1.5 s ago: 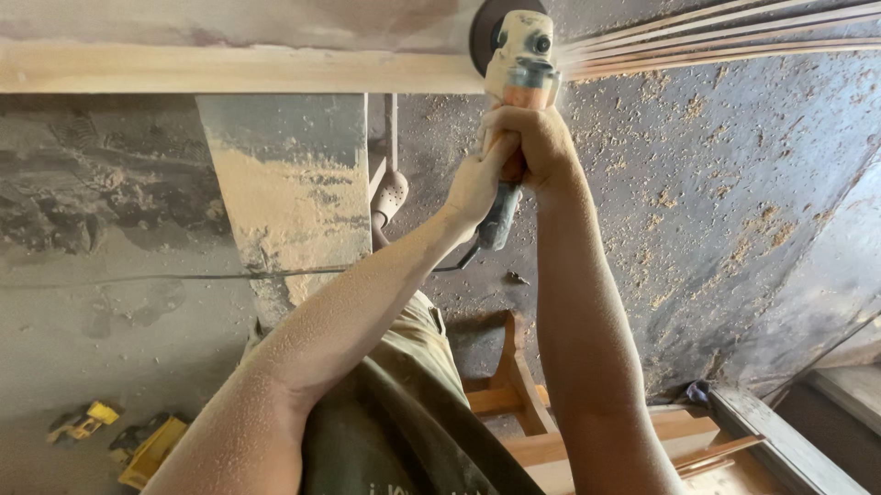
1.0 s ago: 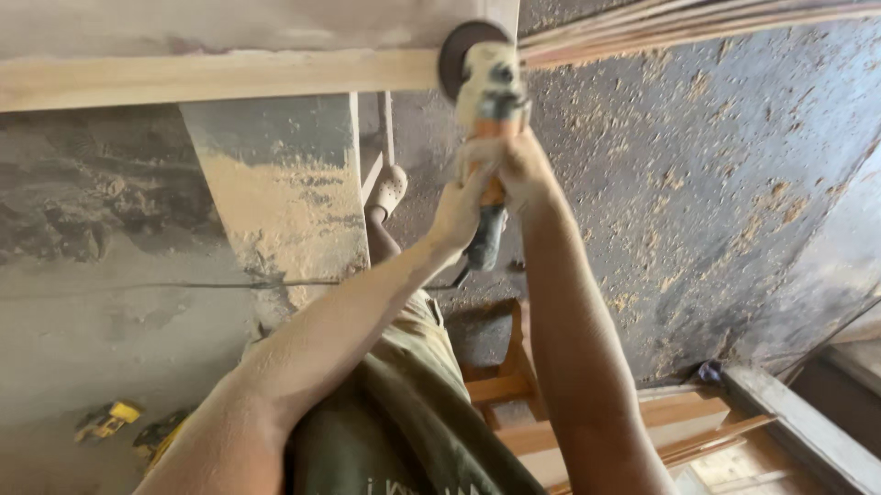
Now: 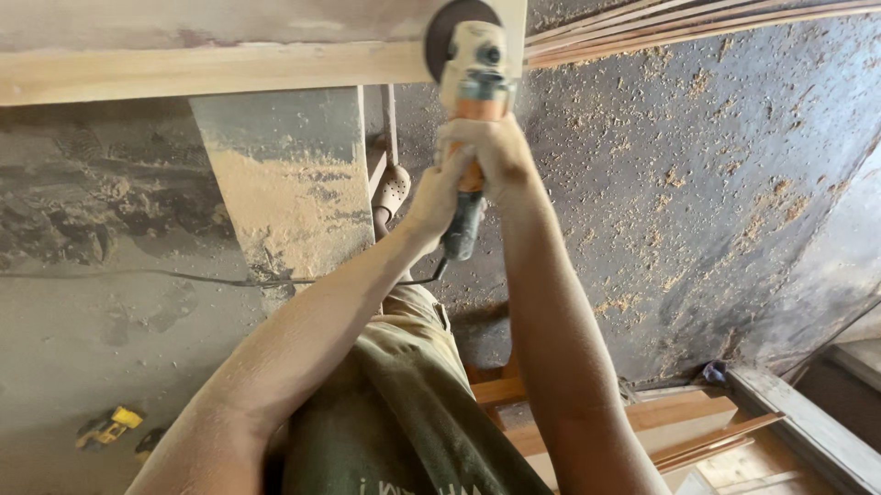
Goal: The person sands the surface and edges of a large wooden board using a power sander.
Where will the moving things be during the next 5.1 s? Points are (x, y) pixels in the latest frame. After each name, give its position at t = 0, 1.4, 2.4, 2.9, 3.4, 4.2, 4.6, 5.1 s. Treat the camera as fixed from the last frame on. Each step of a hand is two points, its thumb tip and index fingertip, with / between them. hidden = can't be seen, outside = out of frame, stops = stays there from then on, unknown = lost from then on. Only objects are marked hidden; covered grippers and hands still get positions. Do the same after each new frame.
orange and black corded disc sander: (474, 129) (264, 137) (490, 120) (187, 115) (63, 131) (422, 152) (484, 139) (331, 118)
left hand: (465, 149)/(481, 178) (267, 159)/(321, 193) (485, 145)/(497, 178) (171, 134)/(260, 160) (68, 160)/(151, 181) (413, 169)/(432, 205) (476, 154)/(483, 182) (336, 138)/(368, 155)
right hand: (446, 133)/(447, 115) (220, 153)/(219, 130) (466, 122)/(465, 119) (146, 125)/(149, 115) (18, 156)/(35, 140) (389, 153)/(398, 127) (460, 135)/(461, 134) (288, 124)/(291, 123)

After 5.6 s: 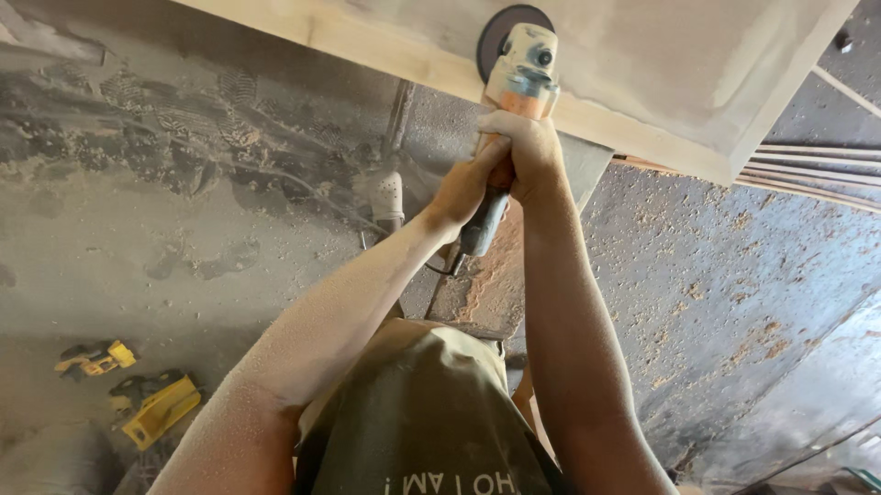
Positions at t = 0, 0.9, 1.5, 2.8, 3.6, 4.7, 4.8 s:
orange and black corded disc sander: (512, 125) (512, 157) (396, 93) (479, 307) (417, 408) (320, 494) outside
left hand: (503, 140)/(512, 182) (507, 171)/(510, 207) (388, 110)/(417, 151) (360, 231)/(366, 265) outside outside/(17, 174) outside/(15, 188)
right hand: (489, 121)/(486, 109) (484, 151)/(486, 148) (366, 89)/(369, 92) (474, 293)/(485, 277) (447, 410)/(447, 388) outside/(329, 475) outside/(324, 481)

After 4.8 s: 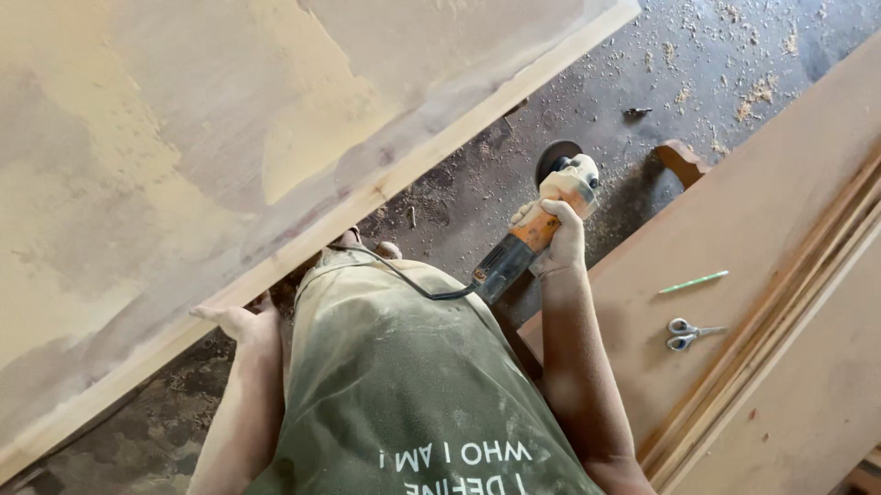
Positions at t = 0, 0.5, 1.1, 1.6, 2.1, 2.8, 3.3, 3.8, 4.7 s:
orange and black corded disc sander: (541, 223) (509, 227) (411, 273) (258, 484) outside outside outside outside outside
left hand: (190, 311)/(224, 289) (221, 321)/(259, 311) outside/(132, 468) (69, 471)/(86, 458) outside outside outside outside outside
right hand: (548, 203)/(533, 204) (518, 209)/(502, 211) (404, 255)/(398, 249) (248, 470)/(251, 452) outside outside outside outside outside

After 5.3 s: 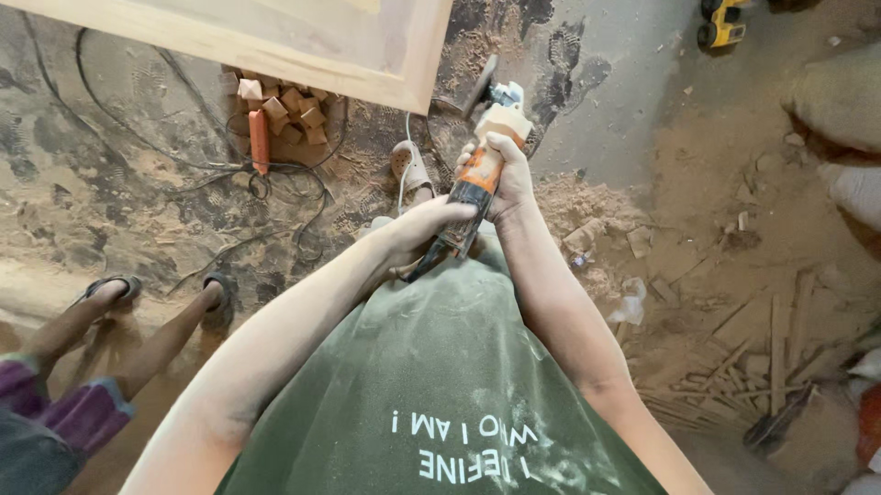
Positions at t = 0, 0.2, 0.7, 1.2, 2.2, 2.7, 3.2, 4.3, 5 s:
orange and black corded disc sander: (485, 165) (467, 176) (455, 174) (496, 13) (477, 89) (457, 156) (463, 126) (470, 57) outside
left hand: (476, 212)/(482, 215) (477, 205)/(477, 216) (469, 197)/(472, 206) (516, 20)/(517, 42) (488, 112)/(488, 120) (467, 181)/(469, 193) (475, 145)/(478, 160) (480, 66)/(480, 82) outside
right hand: (491, 137)/(477, 142) (478, 139)/(458, 148) (463, 132)/(452, 137) outside (479, 42)/(472, 49) (457, 119)/(445, 130) (463, 88)/(453, 98) (464, 25)/(452, 40) outside

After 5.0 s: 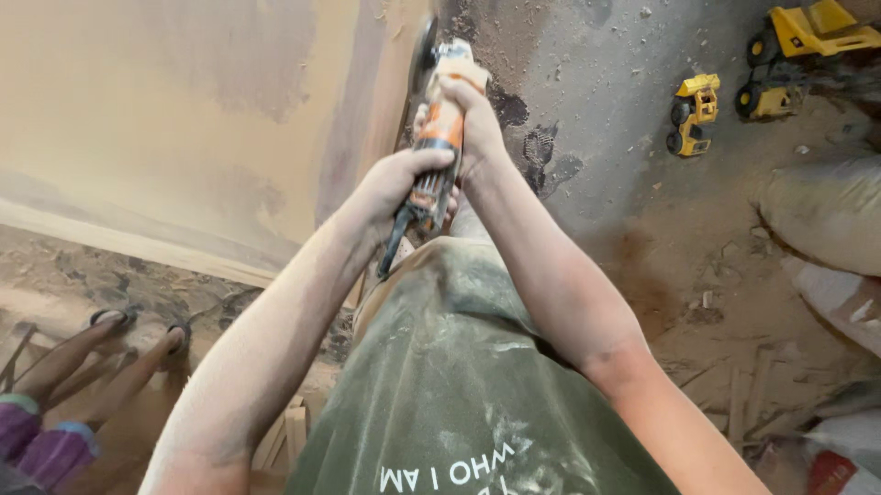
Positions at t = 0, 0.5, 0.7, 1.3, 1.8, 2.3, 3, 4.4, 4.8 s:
orange and black corded disc sander: (443, 127) (445, 120) (453, 70) outside outside outside outside hidden outside
left hand: (445, 155)/(450, 169) (447, 147)/(453, 161) (462, 91)/(465, 106) outside outside outside outside unknown
right hand: (447, 81)/(433, 93) (452, 70)/(439, 83) (458, 29)/(444, 47) outside outside outside outside outside outside

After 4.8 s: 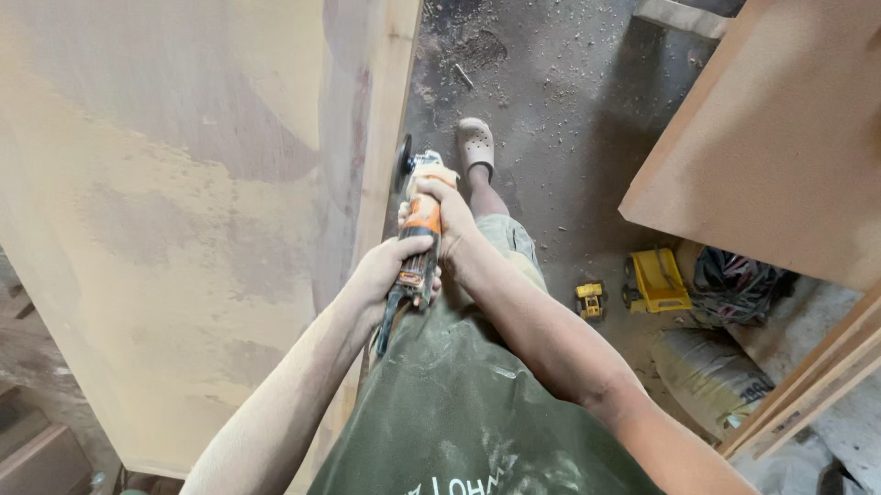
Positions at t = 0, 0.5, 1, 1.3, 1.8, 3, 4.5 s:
orange and black corded disc sander: (423, 217) (446, 117) (457, 53) (465, 77) (523, 164) (530, 132) outside
left hand: (427, 238)/(432, 246) (450, 139)/(460, 153) (462, 75)/(473, 90) (478, 102)/(483, 111) (347, 272)/(395, 274) (377, 266)/(400, 266) outside
right hand: (420, 181)/(411, 186) (446, 73)/(437, 82) (457, 6)/(448, 11) (485, 23)/(465, 38) (519, 138)/(508, 126) (531, 103)/(519, 99) outside

